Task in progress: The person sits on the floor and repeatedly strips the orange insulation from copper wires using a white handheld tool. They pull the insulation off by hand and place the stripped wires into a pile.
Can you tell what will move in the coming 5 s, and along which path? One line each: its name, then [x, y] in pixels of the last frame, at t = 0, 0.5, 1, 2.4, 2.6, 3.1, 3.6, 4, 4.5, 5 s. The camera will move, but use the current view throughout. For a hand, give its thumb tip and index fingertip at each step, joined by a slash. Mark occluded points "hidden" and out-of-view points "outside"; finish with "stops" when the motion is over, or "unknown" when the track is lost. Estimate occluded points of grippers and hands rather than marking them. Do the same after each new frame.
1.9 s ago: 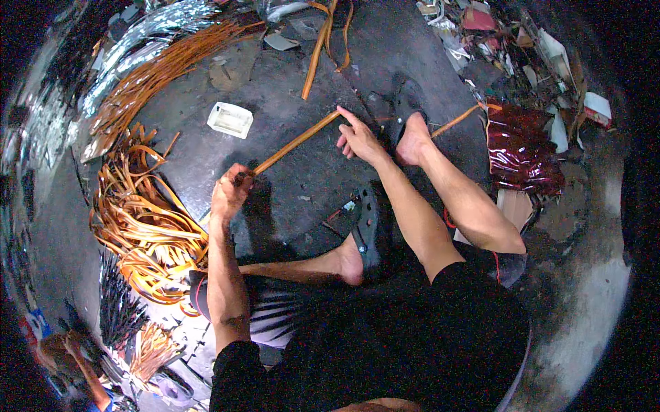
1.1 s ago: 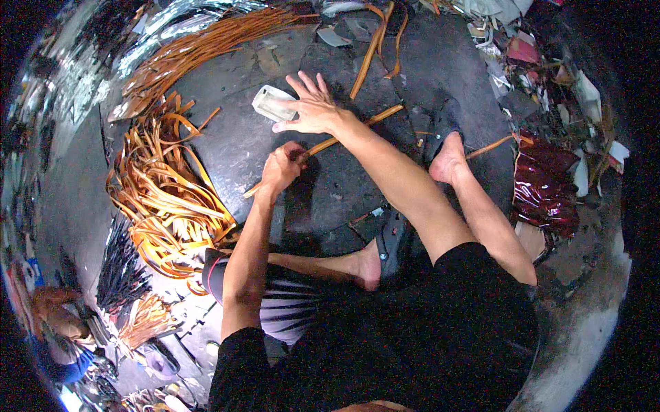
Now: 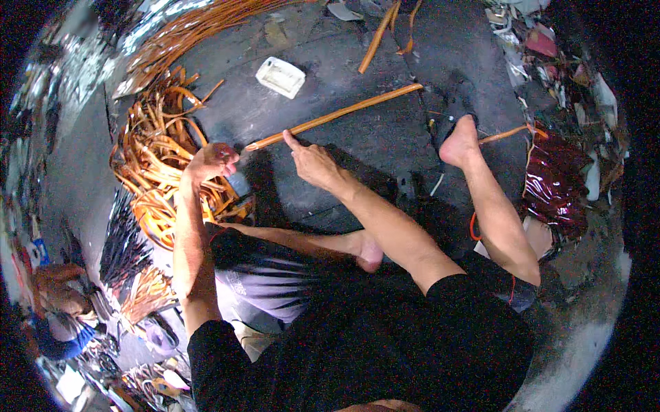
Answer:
orange strip: [325, 118] [337, 111] outside [358, 19] stops
orange strip: hidden hidden hidden hidden hidden [168, 192] [276, 172] [308, 131] [310, 126] [315, 118]
left hand: [235, 157]/[237, 156] [268, 140]/[269, 131] outside [160, 142]/[149, 152] [157, 144]/[152, 152] [163, 187]/[164, 176] [245, 180]/[244, 180] [267, 156]/[272, 150] [289, 141]/[290, 140] [285, 138]/[290, 132]
right hand: [295, 156]/[288, 129] [325, 140]/[324, 124] [426, 125]/[439, 120] [430, 124]/[441, 118] [430, 123]/[440, 116] [245, 158]/[233, 122] [345, 152]/[333, 139] [396, 94]/[394, 82] [290, 108]/[290, 76] [342, 83]/[345, 74]

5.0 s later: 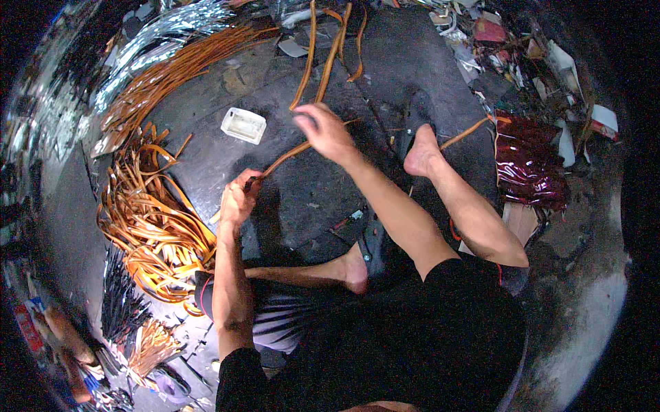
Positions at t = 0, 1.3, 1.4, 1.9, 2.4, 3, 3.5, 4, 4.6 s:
orange strip: [280, 160] [276, 171] [279, 165] [283, 164] [276, 165] [269, 167] [279, 155] [263, 166] [273, 164]
left hand: [256, 182]/[259, 176] [258, 183]/[258, 183] [265, 179]/[265, 180] [258, 182]/[261, 178] [240, 196]/[247, 187] [235, 194]/[237, 189] [225, 203]/[227, 199] [221, 202]/[224, 197] [212, 194]/[213, 188]
right hand: [299, 123]/[301, 113] [261, 153]/[263, 126] [255, 151]/[254, 118] [278, 119]/[283, 112] [305, 162]/[302, 146] [299, 170]/[296, 144] [241, 180]/[244, 169] [278, 137]/[264, 127] [226, 225]/[213, 213]

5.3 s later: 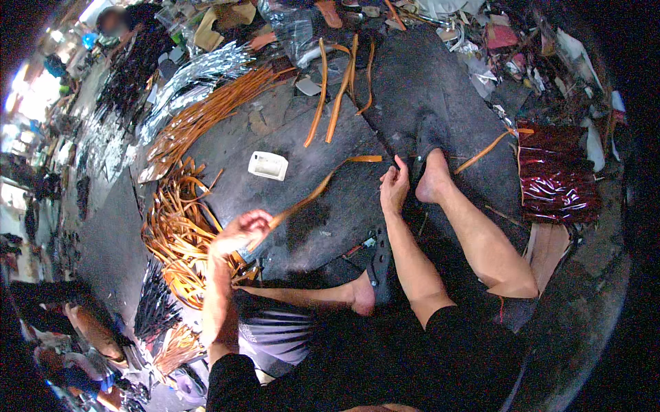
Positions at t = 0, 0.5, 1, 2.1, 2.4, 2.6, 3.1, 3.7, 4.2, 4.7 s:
orange strip: [311, 196] [288, 33] [282, 115] stops
orange strip: hidden hidden hidden [158, 265] [259, 243] [282, 220] [294, 201] [301, 193] [299, 200] [293, 202]
left hand: [268, 229]/[272, 220] outside/[282, 0] [271, 164]/[268, 159] [161, 251]/[165, 253] [248, 249]/[251, 251] [260, 232]/[262, 236] [280, 212]/[280, 213] [272, 212]/[274, 210] [265, 215]/[267, 216] [267, 225]/[267, 220]
right hand: [393, 167]/[398, 156] [392, 167]/[397, 157] [400, 166]/[405, 157] [263, 220]/[253, 198] [268, 238]/[255, 227] [317, 202]/[307, 193] [281, 185]/[280, 159] [330, 142]/[329, 134] [347, 181]/[341, 165] [305, 216]/[296, 201]

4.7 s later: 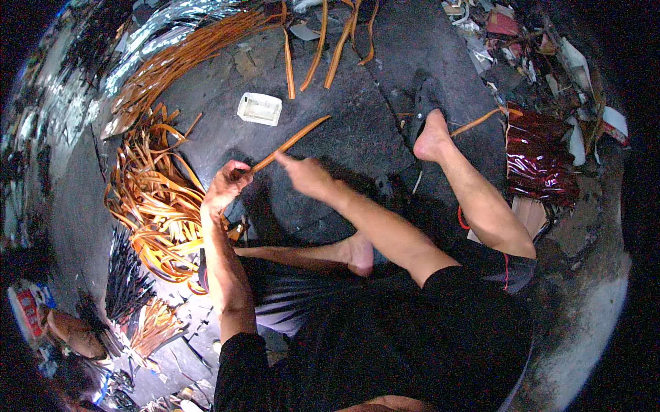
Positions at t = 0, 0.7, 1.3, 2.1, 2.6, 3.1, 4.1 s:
orange strip: [280, 150] [277, 144] [277, 141] [272, 152] [325, 126] [310, 140] [312, 138]
left hand: [251, 176]/[250, 171] [268, 160]/[264, 153] [264, 163]/[259, 154] [225, 196]/[228, 190] [286, 151]/[284, 145] [288, 156]/[288, 155] [277, 158]/[277, 159]
right hand: [293, 166]/[283, 149] [265, 129]/[264, 105] [298, 148]/[289, 127] [331, 112]/[321, 90] [385, 76]/[386, 58] [267, 130]/[264, 102] [330, 149]/[326, 127]

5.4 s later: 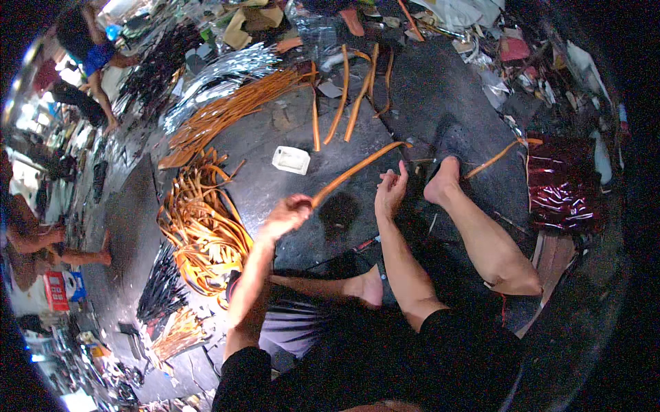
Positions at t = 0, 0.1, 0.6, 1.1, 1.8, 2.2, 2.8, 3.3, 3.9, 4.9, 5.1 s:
orange strip: [340, 178] [329, 159] [281, 47] [299, 91] [286, 109] stops
orange strip: hidden hidden hidden hidden hidden hidden hidden [186, 167] [230, 239] [296, 208] [328, 186]
left hand: [310, 212]/[312, 207] [293, 187]/[303, 174] outside [294, 119]/[292, 122] [219, 221]/[225, 228] [199, 224]/[202, 228] [215, 171]/[205, 180] [179, 157]/[187, 162] [229, 233]/[230, 225] [262, 229]/[266, 224] [295, 209]/[301, 204]
right hand: [389, 171]/[401, 162] [391, 170]/[405, 161] [380, 172]/[393, 162] [378, 174]/[390, 163] [379, 172]/[394, 159] [365, 167]/[383, 153] [358, 174]/[375, 157] [358, 174]/[372, 159] [291, 189]/[288, 164] [358, 179]/[354, 163] [385, 152]/[388, 136]

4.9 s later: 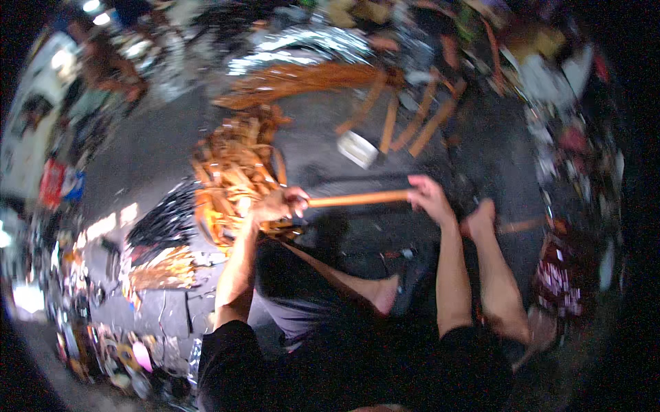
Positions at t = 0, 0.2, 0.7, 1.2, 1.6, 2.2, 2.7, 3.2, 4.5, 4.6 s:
orange strip: [345, 200] [377, 191] [372, 192] [372, 192] [370, 191] [375, 189] [362, 191] [366, 190] [370, 189] [373, 189]
left hand: [306, 206]/[310, 203] [340, 200]/[346, 197] [352, 197]/[355, 196] [353, 199]/[358, 193] [346, 198]/[356, 191] [342, 193]/[344, 192] [347, 193]/[348, 194] [341, 194]/[345, 190] [327, 193]/[330, 188] [328, 197]/[334, 191]
right hand: [409, 196]/[410, 180] [437, 182]/[444, 169] [361, 171]/[368, 136] [343, 164]/[349, 141] [377, 159]/[380, 153] [424, 203]/[429, 186] [368, 173]/[378, 158] [383, 155]/[378, 138] [418, 192]/[422, 183] [440, 197]/[446, 190]

